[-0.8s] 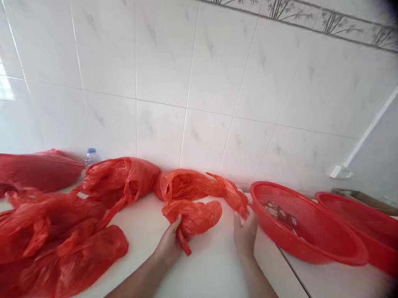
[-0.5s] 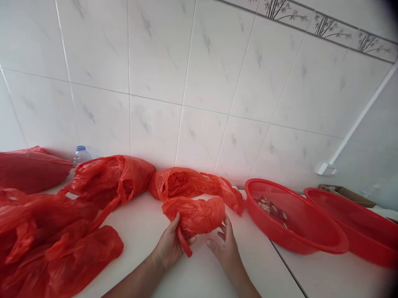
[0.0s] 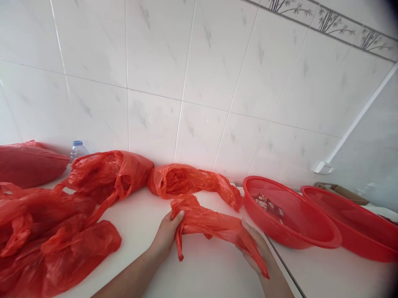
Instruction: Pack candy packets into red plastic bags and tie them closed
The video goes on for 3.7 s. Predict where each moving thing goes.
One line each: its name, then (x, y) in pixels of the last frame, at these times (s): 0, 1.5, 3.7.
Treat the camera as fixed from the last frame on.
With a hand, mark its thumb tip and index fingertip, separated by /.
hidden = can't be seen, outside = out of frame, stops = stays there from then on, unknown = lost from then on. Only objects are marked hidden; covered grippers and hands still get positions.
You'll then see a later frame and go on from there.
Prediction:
red plastic bag: (211, 225) (215, 228) (210, 242)
left hand: (184, 210)/(187, 214) (179, 208)/(179, 209) (225, 290)/(223, 289)
right hand: (242, 220)/(241, 230) (248, 218)/(244, 215) (228, 244)/(223, 226)

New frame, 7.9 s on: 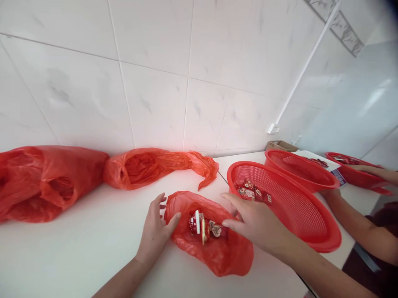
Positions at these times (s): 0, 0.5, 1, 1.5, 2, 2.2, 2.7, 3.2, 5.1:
red plastic bag: (208, 234) (205, 240) (174, 242) (151, 251) (150, 240) (157, 256) (145, 265) (168, 251) (191, 237)
left hand: (176, 212)/(165, 195) (173, 208)/(169, 200) (88, 173)/(78, 164) (78, 197)/(62, 177) (64, 185)/(53, 167) (79, 189)/(77, 167) (107, 203)/(123, 187) (171, 221)/(174, 197) (166, 255)/(193, 229)
right hand: (227, 222)/(222, 208) (238, 240)/(241, 225) (232, 233)/(230, 228) (229, 207)/(226, 206) (241, 212)/(247, 220) (247, 182)/(241, 184) (215, 160)/(184, 175) (165, 190)/(170, 209) (198, 187)/(202, 176)

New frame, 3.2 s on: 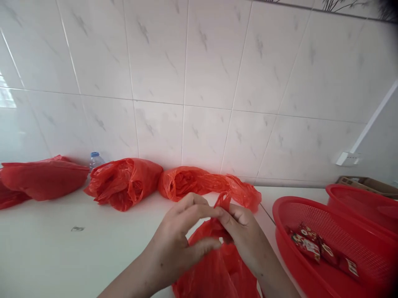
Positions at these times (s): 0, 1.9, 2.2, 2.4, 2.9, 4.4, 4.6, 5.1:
red plastic bag: (215, 265) (231, 268) (178, 261) (132, 255) (38, 244) stops
left hand: (218, 237)/(223, 215) (205, 275)/(234, 259) unknown
right hand: (214, 206)/(215, 226) (236, 214)/(241, 203) (239, 215)/(237, 213) (236, 212)/(236, 214) (239, 209)/(235, 205) (241, 210)/(235, 208) (216, 246)/(207, 245) (223, 235)/(227, 222)

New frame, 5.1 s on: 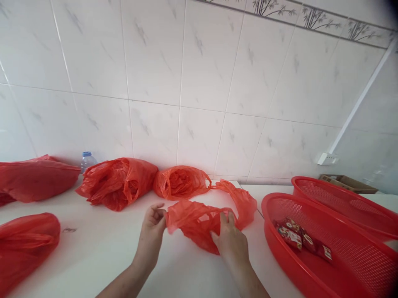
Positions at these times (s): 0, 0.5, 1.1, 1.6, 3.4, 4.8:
red plastic bag: (198, 223) (191, 237) (197, 234) (206, 238) (226, 231) (224, 232)
red candy packets: (302, 239) (302, 239) (302, 239) (302, 239) hidden (220, 226)
right hand: (217, 230)/(220, 218) (212, 251)/(204, 239) (214, 226)/(212, 233) (223, 235)/(219, 226) unknown

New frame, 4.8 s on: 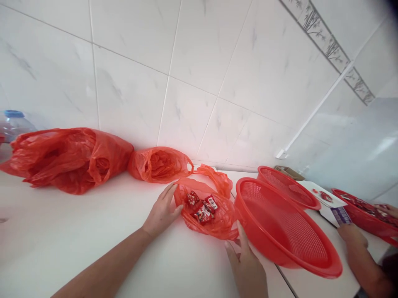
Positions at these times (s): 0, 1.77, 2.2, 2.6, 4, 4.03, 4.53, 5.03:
red plastic bag: (206, 211) (197, 225) (199, 228) (195, 240) (203, 244) (204, 243) (205, 249) (207, 241)
left hand: (180, 203)/(179, 184) (186, 202)/(191, 201) (173, 198)/(182, 203) (178, 207)/(180, 211) (192, 209)/(194, 209) (192, 210)/(194, 209) (203, 223)/(211, 221) (189, 226)/(196, 232)
right hand: (231, 240)/(240, 222) (217, 199)/(209, 195) (224, 201)/(217, 202) unknown

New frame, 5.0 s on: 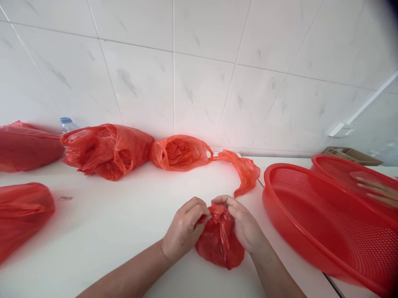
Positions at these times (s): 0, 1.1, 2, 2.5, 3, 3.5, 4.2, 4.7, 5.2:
red plastic bag: (220, 238) (238, 236) (64, 225) (72, 223) stops
red plastic bag: (245, 171) (245, 171) (245, 171) (263, 196) (299, 246) (262, 224) (246, 212) (235, 199) (235, 193)
left hand: (204, 216)/(211, 223) outside/(263, 276) (92, 228)/(97, 207) (174, 218)/(183, 199) (226, 211)/(234, 210) (218, 212)/(230, 205) (194, 227)/(204, 230) (205, 211)/(207, 215) (198, 198)/(201, 199)
right hand: (224, 209)/(216, 205) (239, 193)/(236, 191) (233, 195)/(228, 193) unknown

